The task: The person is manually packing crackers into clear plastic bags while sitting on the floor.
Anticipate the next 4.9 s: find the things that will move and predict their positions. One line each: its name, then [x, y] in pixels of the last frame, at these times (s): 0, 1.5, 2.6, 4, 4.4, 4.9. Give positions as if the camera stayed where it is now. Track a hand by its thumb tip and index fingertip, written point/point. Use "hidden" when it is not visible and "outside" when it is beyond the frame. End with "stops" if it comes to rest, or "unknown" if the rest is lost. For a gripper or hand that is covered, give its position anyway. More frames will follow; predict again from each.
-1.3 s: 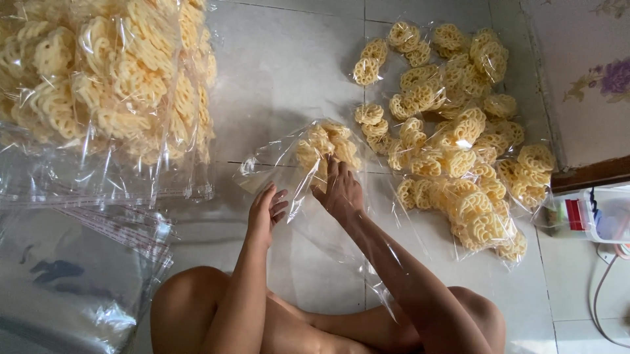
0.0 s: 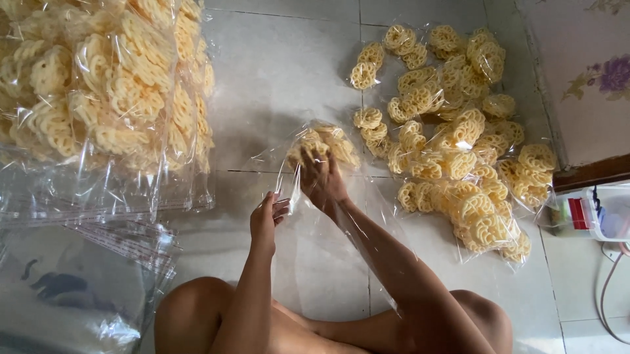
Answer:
small packet of stacked crackers: [310, 152] [315, 172] stops
small packet of yellow crackers: [483, 222] [483, 222] [483, 222] [483, 222] [483, 222] [500, 222]
left hand: [269, 194]/[281, 192] [287, 217]/[289, 222] [291, 222]/[291, 226] [290, 223]/[290, 226] [283, 223]/[284, 226] [279, 222]/[282, 226]
right hand: [301, 181]/[298, 157] [358, 307]/[358, 280] [360, 296]/[358, 279] [405, 270]/[394, 262] [502, 240]/[468, 241] [513, 240]/[491, 241]

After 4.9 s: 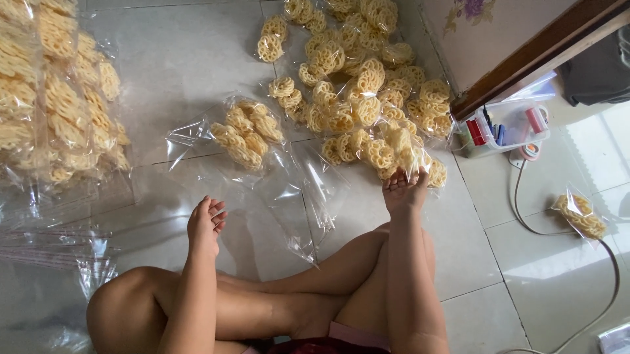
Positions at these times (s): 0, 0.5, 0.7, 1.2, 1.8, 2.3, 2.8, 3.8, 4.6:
small packet of yellow crackers: [408, 152] [423, 82] [411, 89] stops
small packet of round lattice crackers: [429, 172] [429, 172] [429, 172] [423, 167] [426, 150] [362, 135] [355, 139] [246, 239] [251, 238]
left hand: [208, 197]/[214, 203] [208, 198]/[214, 204] [208, 198]/[214, 203] [208, 198]/[214, 204] [209, 198]/[216, 204] [208, 199]/[216, 205] [209, 199]/[216, 205] [246, 250]/[244, 237] [249, 240]/[249, 231]
right hand: [421, 166]/[408, 173] [419, 160]/[416, 158] [404, 167]/[402, 167] [414, 177]/[405, 183] [412, 164]/[413, 167] [367, 167]/[369, 166] [364, 165]/[363, 165] [290, 255]/[292, 257] [373, 170]/[395, 161]

